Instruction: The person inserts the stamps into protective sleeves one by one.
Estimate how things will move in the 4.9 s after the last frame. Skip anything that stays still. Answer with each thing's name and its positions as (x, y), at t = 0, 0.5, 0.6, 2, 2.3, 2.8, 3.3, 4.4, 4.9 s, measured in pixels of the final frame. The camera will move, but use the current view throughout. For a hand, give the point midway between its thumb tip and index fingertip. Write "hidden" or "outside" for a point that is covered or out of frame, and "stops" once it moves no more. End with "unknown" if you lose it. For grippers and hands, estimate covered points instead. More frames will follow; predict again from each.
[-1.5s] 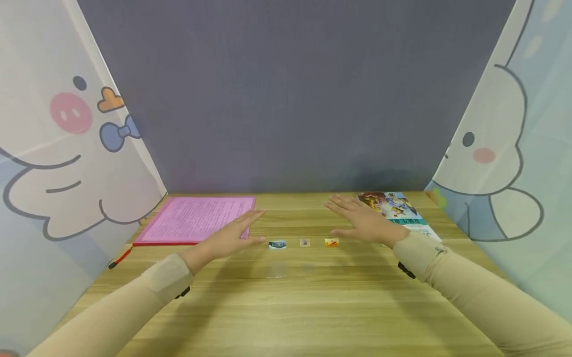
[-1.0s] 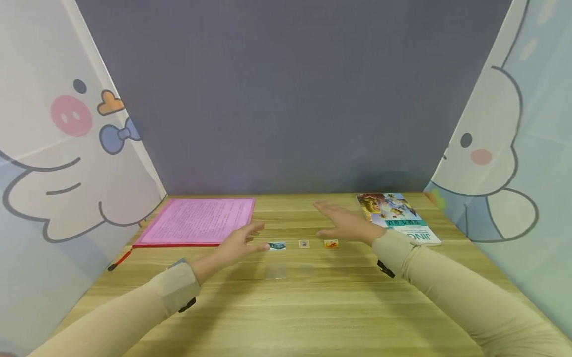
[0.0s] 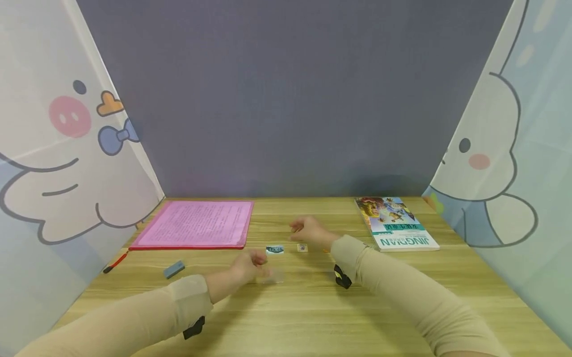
blue-green and white stamp: (275, 249) (275, 249) (274, 250) (272, 251) (273, 250) (274, 246) (276, 238) (296, 209) (301, 202)
clear plastic stamp sleeve: (275, 276) (275, 276) (275, 276) (274, 273) (274, 273) (268, 270) (271, 266) (273, 211) (279, 207)
left hand: (266, 272) (266, 277) (266, 277) (265, 281) (266, 282) (268, 283) (265, 274) (266, 221) (273, 210)
right hand: (288, 235) (279, 247) (278, 249) (276, 256) (276, 256) (277, 256) (279, 242) (297, 211) (304, 205)

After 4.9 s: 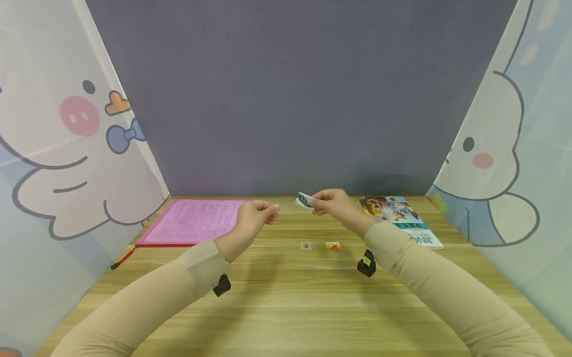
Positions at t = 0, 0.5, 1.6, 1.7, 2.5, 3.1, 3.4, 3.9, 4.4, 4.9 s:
clear plastic stamp sleeve: (283, 205) (288, 203) stops
left hand: (277, 208) (283, 204) (291, 204) stops

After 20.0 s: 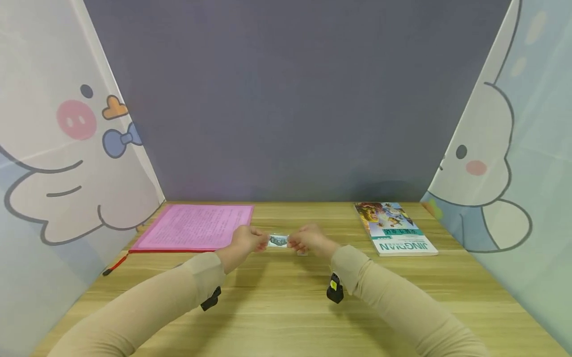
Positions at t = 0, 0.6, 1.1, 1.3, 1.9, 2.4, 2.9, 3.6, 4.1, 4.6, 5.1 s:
blue-green and white stamp: (278, 241) (273, 253) (271, 257) stops
clear plastic stamp sleeve: (278, 241) (273, 253) (271, 257) stops
left hand: (266, 243) (261, 258) (259, 262) (258, 261) (258, 262) (257, 262) (255, 260) (275, 264) (291, 275) (297, 279) (298, 282)
right hand: (286, 246) (281, 258) (278, 262) (278, 262) (278, 262) (277, 261) (281, 254) (297, 246) (303, 256) stops

